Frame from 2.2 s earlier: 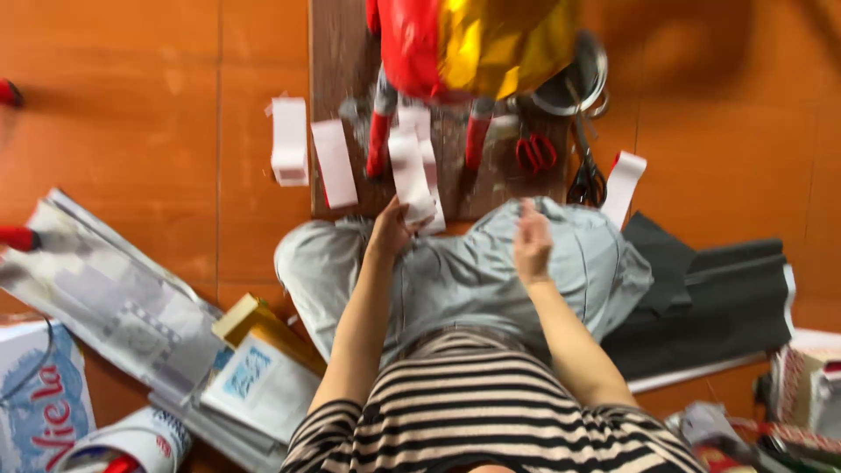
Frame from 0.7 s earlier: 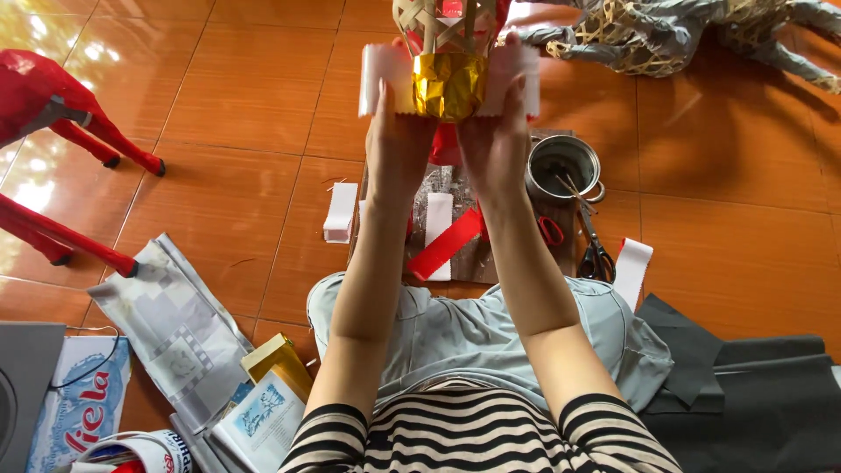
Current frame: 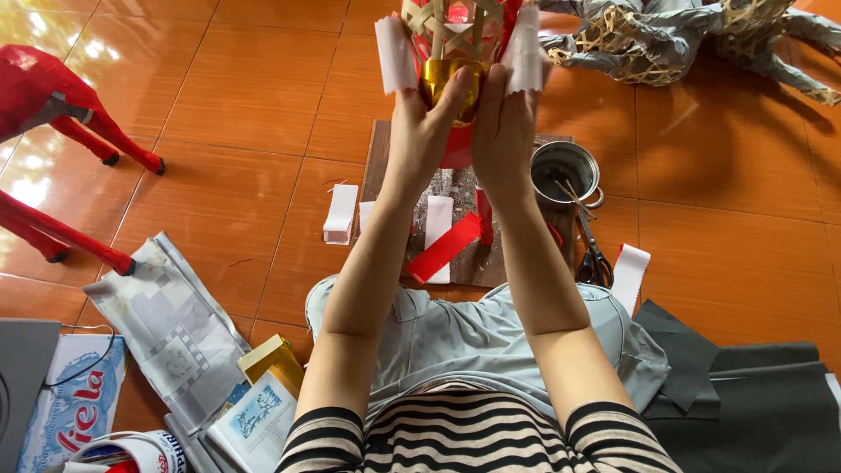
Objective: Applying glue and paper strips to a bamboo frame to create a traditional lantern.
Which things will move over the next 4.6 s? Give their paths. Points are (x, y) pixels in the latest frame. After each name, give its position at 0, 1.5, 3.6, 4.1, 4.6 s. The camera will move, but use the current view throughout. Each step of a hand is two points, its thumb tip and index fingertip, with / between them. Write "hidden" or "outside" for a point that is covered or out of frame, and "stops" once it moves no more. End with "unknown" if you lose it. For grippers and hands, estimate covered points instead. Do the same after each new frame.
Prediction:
red paper-covered bamboo horse frame: (457, 79) (455, 120) (444, 93) (438, 87) (461, 80)
left hand: (462, 73)/(450, 50) (443, 72)/(421, 40) (455, 67)/(425, 32) (460, 67)/(429, 39) (463, 72)/(395, 22)
right hand: (495, 74)/(475, 93) (411, 69)/(387, 52) unknown

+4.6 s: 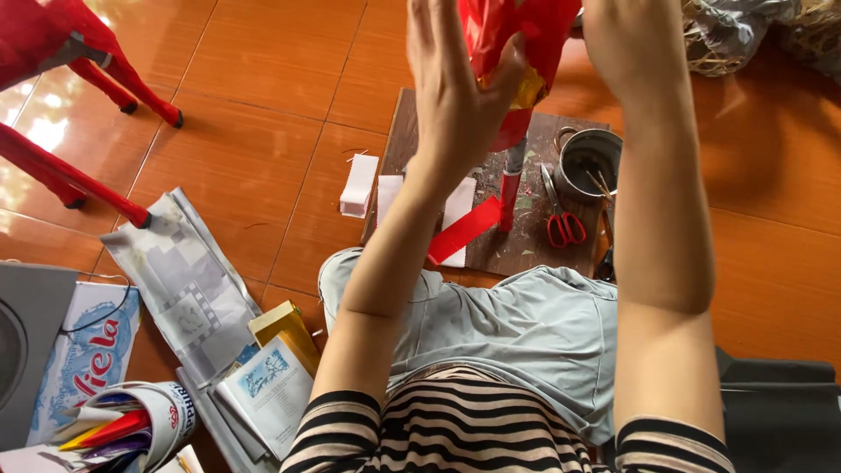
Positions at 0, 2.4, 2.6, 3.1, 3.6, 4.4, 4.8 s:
red paper-covered bamboo horse frame: (515, 53) (379, 202) (382, 196) stops
long red paper strip with white back: (465, 230) (454, 289) (453, 288) (455, 286) (475, 275) (441, 291) (437, 293)
thin wooden glue brush: (599, 185) (599, 185) (599, 185) (599, 185) (599, 185) (563, 220) (541, 220)
left hand: (516, 41)/outside (416, 308)/(410, 297) (415, 308)/(404, 293) (420, 308)/(405, 307) (437, 301)/(431, 286) (438, 310)/(443, 308) (433, 310)/(439, 308)

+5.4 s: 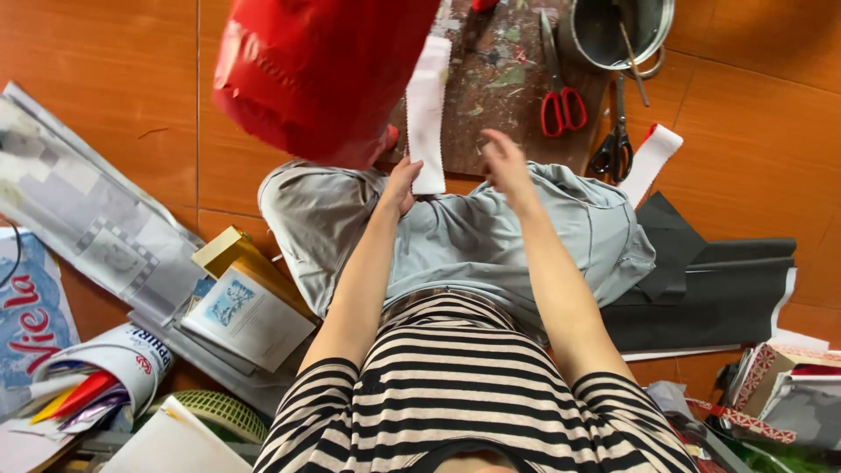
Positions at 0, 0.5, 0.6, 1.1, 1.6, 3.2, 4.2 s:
long red paper strip with white back: (424, 134) (427, 128) (426, 130) (433, 119) (426, 128) (419, 117) outside
thin wooden glue brush: (467, 121) (438, 124) (434, 147) (464, 196) (430, 91) outside outside
left hand: (421, 160)/(426, 152) (421, 161)/(429, 156) (420, 158)/(428, 153) (422, 144)/(433, 142) (419, 155)/(434, 151) (419, 149)/(423, 138) outside
right hand: (488, 144)/(482, 135) (464, 160)/(454, 141) (469, 180)/(461, 162) (488, 233)/(480, 218) (452, 138)/(443, 112) (675, 471)/outside outside

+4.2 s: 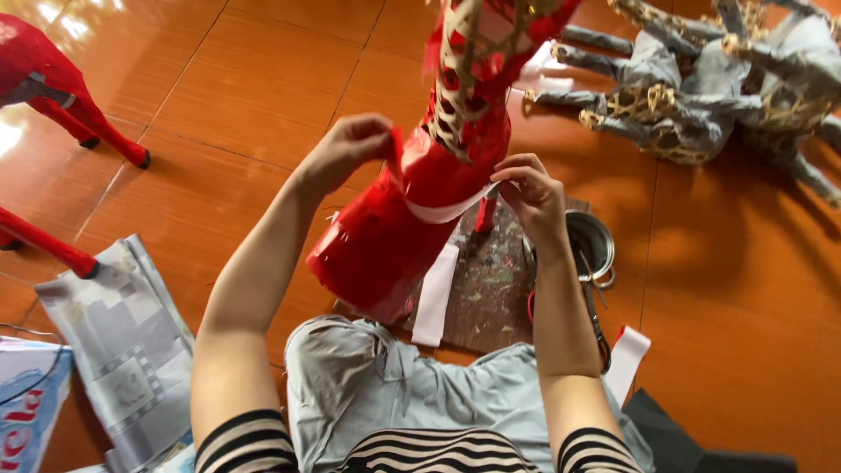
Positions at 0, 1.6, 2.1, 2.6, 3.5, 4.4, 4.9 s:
red paper-covered bamboo horse frame: (427, 171) (444, 159) (435, 161) (402, 204) stops
long red paper strip with white back: (438, 213) (464, 157) (468, 143) hidden hidden hidden hidden
stack of short white-backed paper strips: hidden hidden hidden (343, 224) (340, 228) (481, 339) (474, 307)
thin wooden glue brush: (585, 269) (585, 269) (585, 269) (585, 269) (585, 269) (585, 269) (594, 255)
left hand: (389, 135)/(400, 137) (431, 84)/(451, 88) (423, 82)/(451, 91) unknown
right hand: (496, 186)/(492, 180) (501, 169)/(515, 135) (498, 167)/(519, 136) (499, 301)/(494, 298) (463, 331)/(465, 319) (491, 337)/(483, 334) (598, 285)/(600, 265)

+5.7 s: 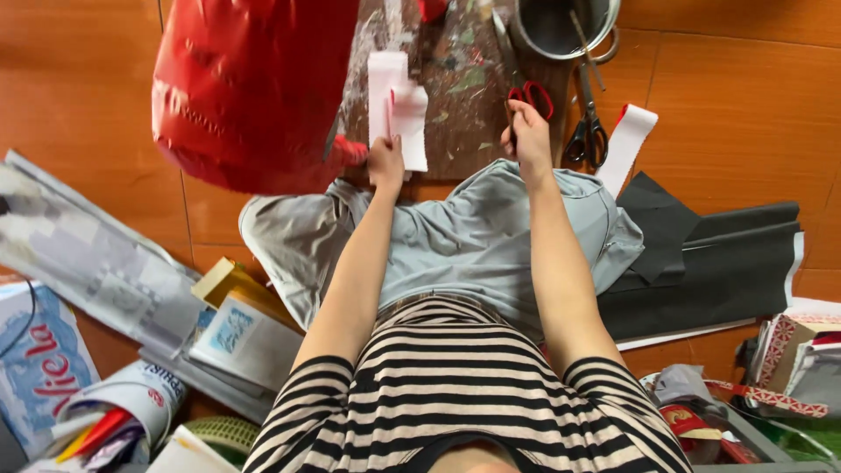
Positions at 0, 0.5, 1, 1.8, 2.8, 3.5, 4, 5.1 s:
red paper-covered bamboo horse frame: (256, 85) (256, 85) (256, 85) (256, 85) (256, 85) (256, 85) (256, 85) outside
stack of short white-backed paper strips: (409, 129) (400, 131) (404, 120) (401, 129) (402, 158) (395, 104) (416, 147) (416, 147)
short red paper strip with white back: hidden hidden hidden hidden (405, 118) (483, 80) (454, 91) outside
thin wooden glue brush: (506, 59) (394, 117) (410, 177) (391, 105) (603, 34) stops
left hand: (398, 136)/(391, 145) (389, 139)/(388, 150) (391, 134)/(404, 140) (391, 143)/(406, 144) (387, 137)/(403, 139) (404, 135)/(392, 123) (437, 110)/(441, 91) outside
right hand: (518, 110)/(504, 108) (436, 148)/(425, 134) (452, 215)/(441, 200) (430, 148)/(418, 132) (430, 145)/(425, 142) (494, 104)/(495, 95) (464, 119)/(463, 74) outside

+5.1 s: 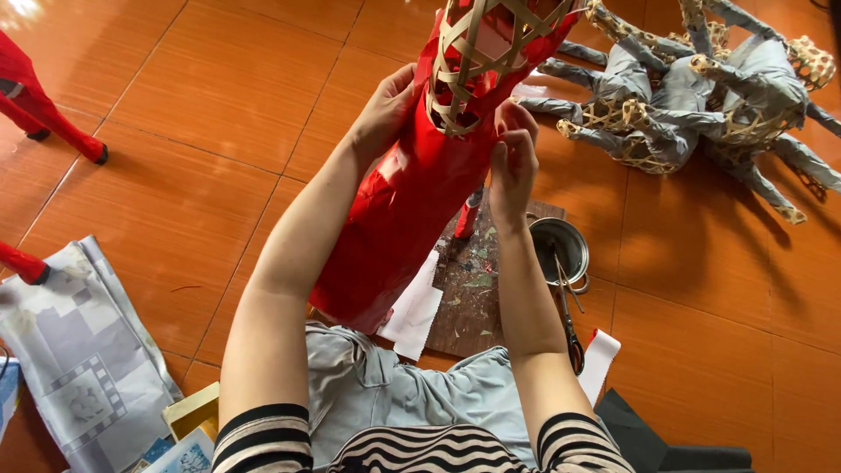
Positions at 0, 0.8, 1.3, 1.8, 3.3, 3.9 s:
red paper-covered bamboo horse frame: (420, 171) (418, 168) (416, 173) (409, 174) (343, 215) (343, 215)
stack of short white-backed paper strips: (418, 325) (418, 325) (418, 325) (418, 325) (425, 292) (431, 288)
short red paper strip with white back: (453, 142) (448, 148) (442, 148) (436, 146) hidden hidden
thin wooden glue brush: (561, 276) (561, 276) (561, 276) (561, 276) (551, 235) (530, 241)
left hand: (423, 70)/(438, 77) (405, 70)/(411, 66) (388, 76)/(417, 77) (399, 80)/(427, 85) (413, 318)/(409, 310) (420, 315)/(419, 303)
right hand: (498, 139)/(493, 140) (496, 148)/(514, 98) (487, 148)/(505, 104) (473, 153)/(479, 116) (548, 255)/(553, 238) (533, 268)/(532, 252)

